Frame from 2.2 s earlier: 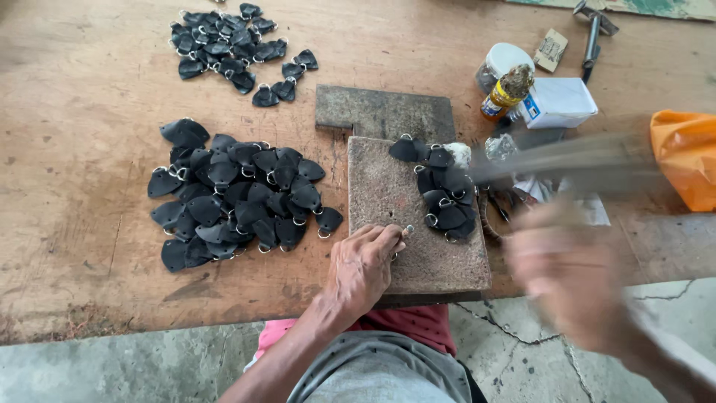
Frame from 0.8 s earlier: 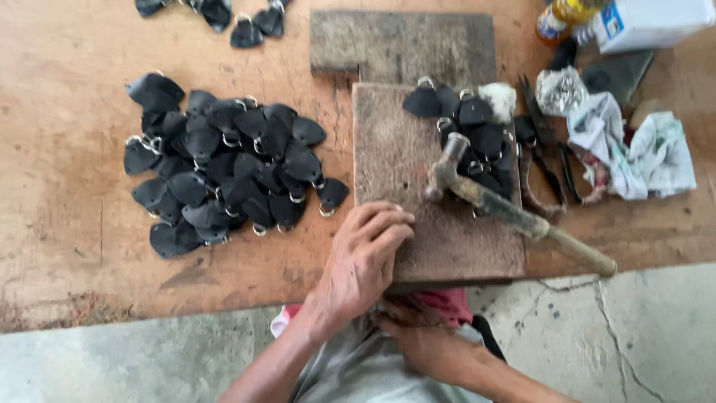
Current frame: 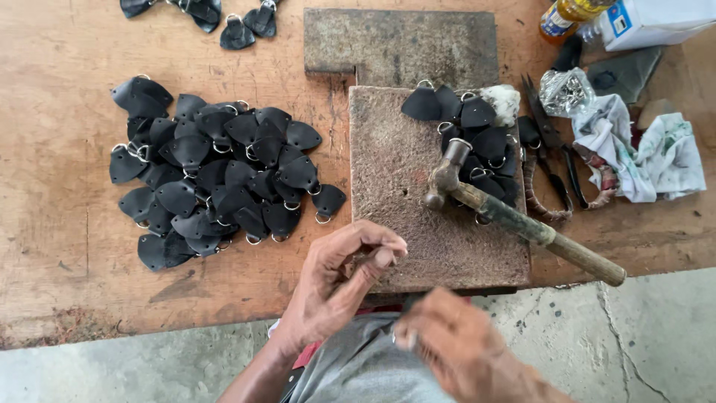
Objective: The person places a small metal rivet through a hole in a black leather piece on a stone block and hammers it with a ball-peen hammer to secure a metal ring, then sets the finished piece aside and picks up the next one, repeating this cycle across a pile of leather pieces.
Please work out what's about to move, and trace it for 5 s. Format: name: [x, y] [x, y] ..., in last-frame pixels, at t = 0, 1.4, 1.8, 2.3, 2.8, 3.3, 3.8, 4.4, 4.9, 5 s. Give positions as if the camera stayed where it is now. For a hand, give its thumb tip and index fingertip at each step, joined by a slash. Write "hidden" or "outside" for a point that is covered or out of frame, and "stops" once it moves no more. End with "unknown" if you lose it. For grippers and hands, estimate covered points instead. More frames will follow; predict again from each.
thin metal punch: hidden [333, 171] [358, 190] [304, 203] [313, 189] [361, 193] [279, 177] [396, 264] [360, 223] [342, 206]
black leather piece with ring: hidden [426, 215] [416, 209] [401, 205] [381, 196] [372, 191] [295, 174] stops
black leather piece with ring: [421, 104] [421, 104] [421, 104] [421, 104] [421, 104] [419, 108] [424, 104] [414, 213] [406, 205] [408, 203]
left hand: [387, 260]/[398, 251] [346, 180]/[350, 180] [394, 212]/[370, 200] [322, 201]/[311, 198] [324, 200]/[311, 173] [375, 211]/[362, 185] [304, 193]/[278, 182] [390, 270]/[409, 250] [377, 239]/[380, 227] [367, 222]/[363, 210]
right hand: [404, 341]/[401, 336] [430, 206]/[418, 189] [414, 201]/[411, 180] [408, 217]/[403, 181] [386, 213]/[376, 196] [435, 116]/[421, 76] [431, 111]/[433, 86] [429, 199]/[415, 185] [399, 229]/[377, 189] [413, 233]/[396, 189]

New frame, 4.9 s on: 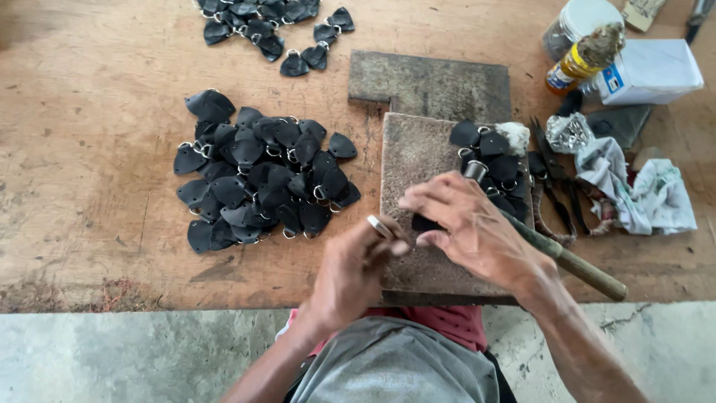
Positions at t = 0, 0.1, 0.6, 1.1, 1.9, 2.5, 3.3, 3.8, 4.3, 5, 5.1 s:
ball-peen hammer: [534, 238] [534, 238] [534, 238] [526, 234] [554, 243] outside [483, 253] [485, 259] [537, 277] [631, 270] [714, 310]
thin metal punch: [384, 231] [369, 214] [409, 194] [411, 202] [418, 207] [430, 214] [384, 200] [385, 203] [421, 217] [434, 230] [435, 231]
black leather piece with ring: [425, 221] [427, 218] [429, 216] [439, 223] stops
left hand: [398, 247]/[401, 236] [390, 230]/[387, 220] [419, 212]/[412, 204] [418, 217]/[413, 208] [418, 215]/[410, 218] [413, 222]/[429, 212] [402, 213]/[390, 207] [403, 220]/[395, 214] [431, 233]/[423, 226] [436, 238]/[430, 233] [434, 238]/[429, 234]
right hand: [417, 242]/[400, 204] [430, 246]/[417, 205] [480, 244]/[506, 209] [482, 230]/[498, 207] [539, 244]/[521, 245] [618, 292]/[583, 275] [469, 221]/[452, 219] [476, 231]/[454, 225] [521, 268]/[504, 259] [626, 281]/[605, 258] outside/[695, 285]

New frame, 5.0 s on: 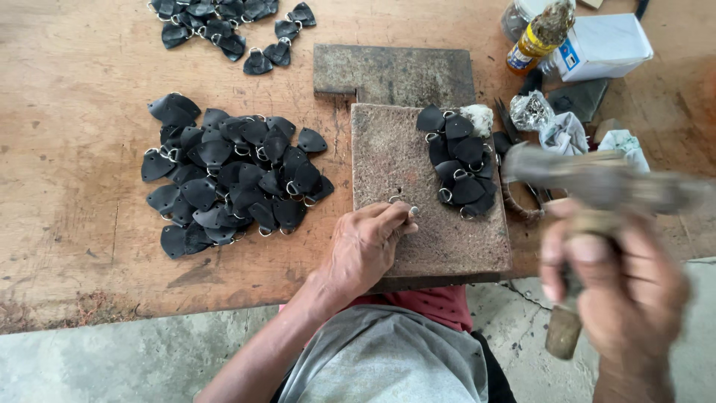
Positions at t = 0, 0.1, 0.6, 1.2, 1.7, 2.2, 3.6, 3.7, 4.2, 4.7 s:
ball-peen hammer: [591, 235] [663, 264] [505, 211] [507, 202] [495, 184] stops
thin metal punch: [409, 216] [410, 217] [412, 222] [405, 206] [342, 208] [339, 212] [383, 196] [382, 194] [385, 195] [393, 203]
black leather piece with ring: [401, 219] [401, 219] [401, 219] [401, 219] [401, 219] [386, 234] [398, 223] stops
left hand: [412, 224]/[406, 219] [411, 224]/[404, 221] [407, 229]/[406, 224] [416, 215]/[401, 208] [362, 221]/[352, 222] [360, 222]/[351, 223] [400, 213]/[393, 208] [399, 212]/[390, 206] [400, 216]/[389, 209] [404, 218]/[394, 213]
right hand: [588, 246]/[568, 227] [683, 274]/[647, 242] [491, 226]/[494, 200] [486, 210]/[481, 178] [432, 199]/[393, 193] [409, 258]/[411, 237] [404, 281]/[404, 246] [403, 277]/[398, 244] [403, 277]/[401, 247] [459, 196]/[479, 167]

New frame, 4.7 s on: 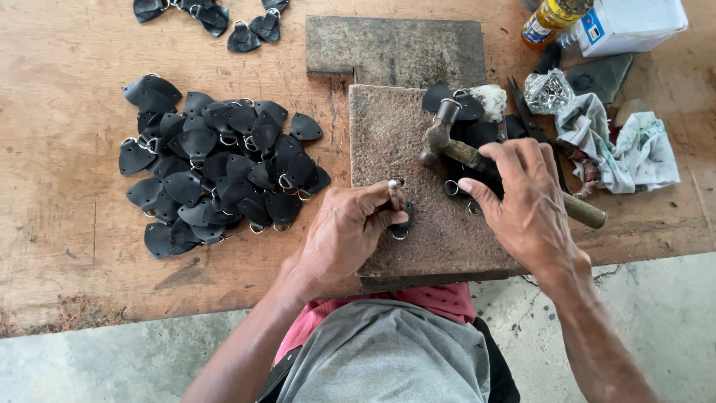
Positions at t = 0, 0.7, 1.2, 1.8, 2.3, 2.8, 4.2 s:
ball-peen hammer: [506, 176] [660, 139] [582, 193] outside [537, 210] [514, 189] [495, 191]
thin metal punch: [395, 196] [407, 197] [413, 195] [416, 198] [413, 202] [394, 185] [384, 221]
black leather piece with ring: [401, 219] [401, 219] [401, 219] [401, 219] [401, 219] [405, 216] [409, 238]
left hand: [406, 212]/[396, 206] [411, 211]/[400, 208] [409, 206]/[405, 202] [405, 212]/[408, 203] [410, 210]/[411, 204] [400, 201]/[397, 197] [390, 233]/[398, 218]
right hand: [465, 184]/[487, 154] [637, 170]/[610, 154] [553, 202]/[556, 188] [681, 181]/[636, 163] [532, 211]/[518, 204] [511, 216]/[500, 197] [393, 255]/[410, 209]

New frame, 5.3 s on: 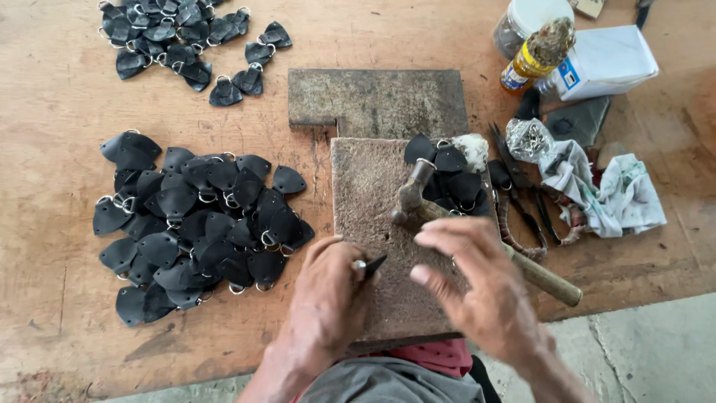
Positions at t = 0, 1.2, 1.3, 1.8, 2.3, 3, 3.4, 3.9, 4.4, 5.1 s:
ball-peen hammer: [481, 237] [481, 237] [481, 237] [481, 241] [481, 231] [574, 273] [481, 289] [519, 269] [544, 273] [510, 263]
thin metal punch: [359, 269] [321, 256] [315, 257] [353, 250] [361, 247] [391, 264] [384, 263] [391, 241] [397, 246] [408, 238]
black leather piece with ring: [373, 266] [279, 235] stops
black leather piece with ring: [420, 149] [397, 266] [396, 269] [393, 273] [393, 273] [393, 273] [393, 273] [393, 273] [393, 273] [399, 265]
left hand: [379, 279]/[362, 257] [338, 263]/[332, 250] [337, 269]/[324, 253] [374, 275]/[366, 260] [378, 267]/[368, 258] [386, 273]/[385, 265] [381, 274]/[386, 268] [404, 257]/[400, 250] [409, 259]/[401, 254] [415, 245]/[404, 241]
right hand: [416, 276]/[420, 238] [387, 285]/[372, 240] [390, 290]/[378, 243] [427, 237]/[433, 200] [438, 225]/[456, 197] [589, 313]/[555, 287] [479, 304]/[488, 290] [501, 287]/[495, 273] [533, 287]/[513, 268] [498, 286]/[503, 249]

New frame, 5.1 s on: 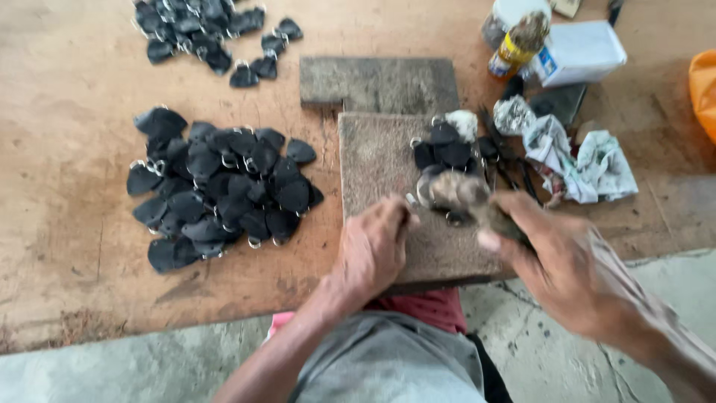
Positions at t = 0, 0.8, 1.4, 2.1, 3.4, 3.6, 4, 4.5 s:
ball-peen hammer: [498, 222] [472, 182] [472, 182] [472, 182] [484, 169] [517, 173] [640, 186] [697, 182]
thin metal punch: [407, 206] [339, 239] [339, 229] [379, 197] [391, 208] [400, 210] [407, 209] [410, 208]
left hand: [413, 213]/[403, 209] [354, 259]/[353, 255] [363, 239]/[354, 233] [393, 219]/[382, 211] [395, 223]/[393, 218] [404, 223]/[394, 224] [399, 221]/[392, 220] [403, 222]/[399, 218]
right hand: [487, 239]/[491, 209] [412, 228]/[396, 206] [393, 259]/[414, 218] [403, 273]/[392, 246] [459, 173]/[484, 174] [498, 189]/[512, 189] [648, 205]/[628, 190] [681, 203]/[645, 178]

